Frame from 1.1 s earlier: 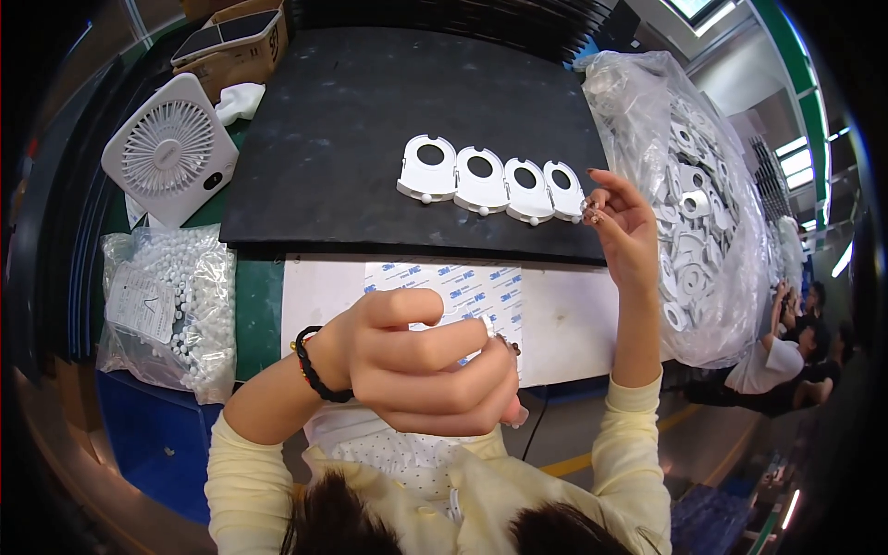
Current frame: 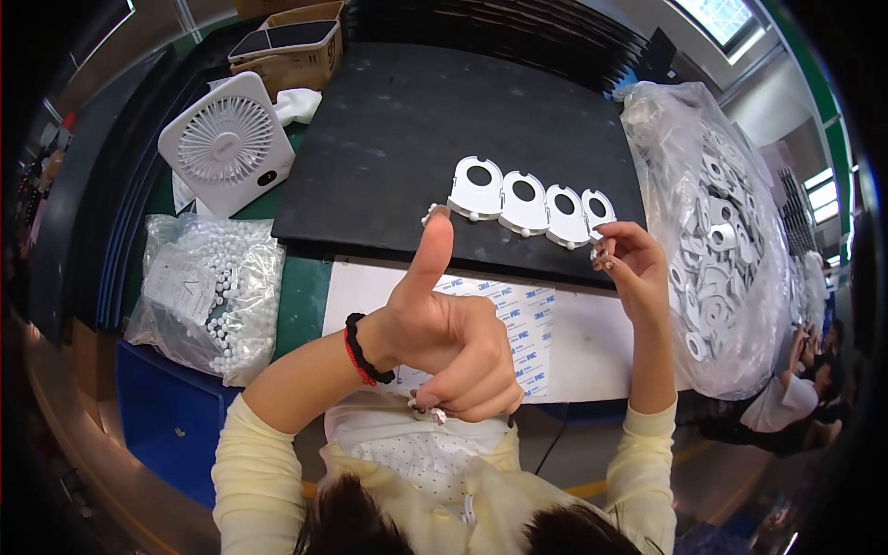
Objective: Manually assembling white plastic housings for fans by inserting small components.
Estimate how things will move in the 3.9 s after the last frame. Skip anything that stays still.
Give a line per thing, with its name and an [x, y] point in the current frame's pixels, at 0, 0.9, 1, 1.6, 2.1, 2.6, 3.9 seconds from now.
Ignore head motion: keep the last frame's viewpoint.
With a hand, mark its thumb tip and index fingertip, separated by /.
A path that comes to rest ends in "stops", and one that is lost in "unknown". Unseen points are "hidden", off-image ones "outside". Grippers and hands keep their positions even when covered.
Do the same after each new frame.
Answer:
left hand: [419, 202]/[409, 393] [551, 311]/[494, 454] [551, 311]/[495, 454] [547, 308]/[495, 450] [543, 305]/[495, 451] [547, 333]/[522, 440] [239, 290]/[232, 279]
right hand: [603, 260]/[601, 228] [549, 319]/[547, 313] [550, 318]/[548, 314] [555, 313]/[551, 308] [551, 309]/[552, 300] [633, 246]/[633, 240] [715, 242]/[709, 254]

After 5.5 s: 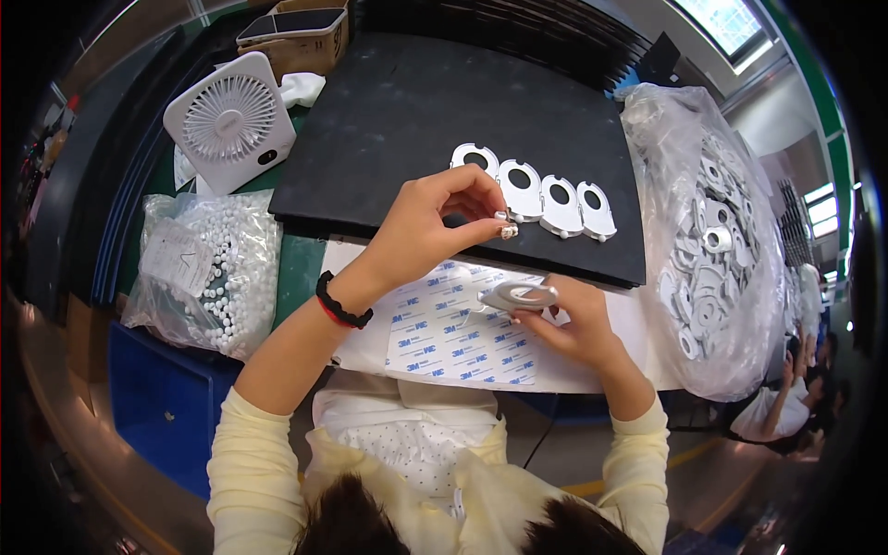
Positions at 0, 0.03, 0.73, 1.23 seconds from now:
white plastic housing with round hole: [519, 296] [515, 300] [484, 360] [569, 254]
small white plastic component: [502, 216] [500, 215] [495, 198] [520, 261]
left hand: [497, 230]/[496, 214] [497, 228]/[496, 213] [493, 203]/[499, 196] [512, 269]/[521, 240]
right hand: [525, 314]/[525, 299] [522, 317]/[523, 304] [512, 360]/[502, 348] [567, 282]/[555, 268]

